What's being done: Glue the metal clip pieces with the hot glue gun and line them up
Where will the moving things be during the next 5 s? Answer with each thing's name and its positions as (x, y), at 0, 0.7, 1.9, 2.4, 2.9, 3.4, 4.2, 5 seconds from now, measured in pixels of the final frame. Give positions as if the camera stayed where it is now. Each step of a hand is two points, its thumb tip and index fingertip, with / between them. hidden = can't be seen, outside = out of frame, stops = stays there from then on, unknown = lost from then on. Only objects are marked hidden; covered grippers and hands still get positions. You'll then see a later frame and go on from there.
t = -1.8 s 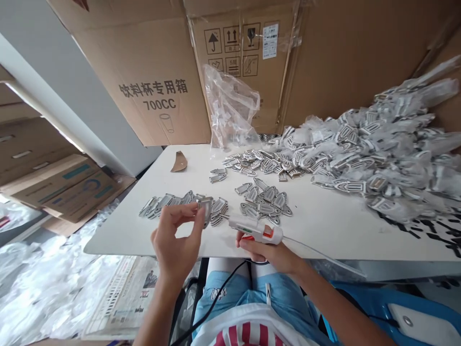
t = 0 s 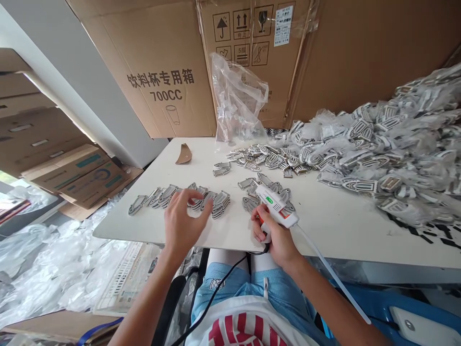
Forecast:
silver metal clip piece: (221, 203) (223, 201) (247, 218) (241, 218) (242, 220) (242, 220) (243, 224) (248, 221)
left hand: (209, 200)/(202, 200) (227, 204)/(223, 199) (248, 227)/(254, 216) (247, 226)/(254, 220) (248, 230)/(254, 224) (250, 231)/(253, 226) (255, 238)/(258, 226) (254, 229)/(261, 221)
right hand: (259, 206)/(258, 220) (257, 207)/(254, 211) (257, 208)/(262, 222) (257, 209)/(260, 219) (256, 209)/(259, 219) (256, 209)/(259, 218) (255, 209)/(259, 218) (257, 203)/(257, 213)

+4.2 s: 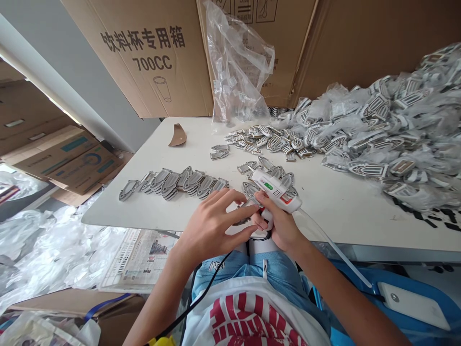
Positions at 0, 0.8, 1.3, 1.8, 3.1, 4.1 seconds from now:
left hand: (256, 225)/(260, 212) (256, 216)/(263, 207) (255, 215)/(261, 209) (251, 220)/(257, 211) (249, 220)/(255, 213) (252, 216)/(262, 206)

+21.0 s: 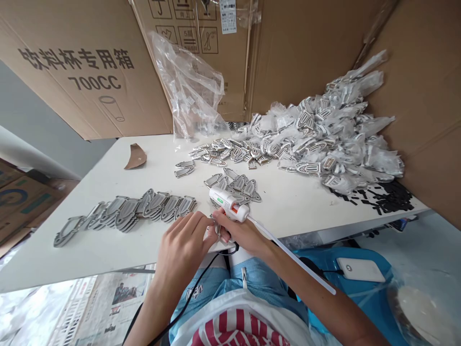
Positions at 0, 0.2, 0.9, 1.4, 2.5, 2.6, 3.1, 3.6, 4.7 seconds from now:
left hand: (213, 225)/(212, 232) (211, 225)/(209, 235) (208, 232)/(210, 236) (215, 225)/(216, 227) (215, 225)/(212, 231) (213, 224)/(211, 230) (177, 213)/(179, 230) (217, 223)/(213, 216) (216, 224)/(214, 217)
right hand: (214, 211)/(220, 227) (214, 211)/(220, 226) (215, 210)/(221, 223) (216, 210)/(222, 222) (214, 212)/(220, 226) (215, 211)/(221, 224) (216, 211)/(222, 218) (216, 211)/(221, 221) (216, 212)/(220, 222)

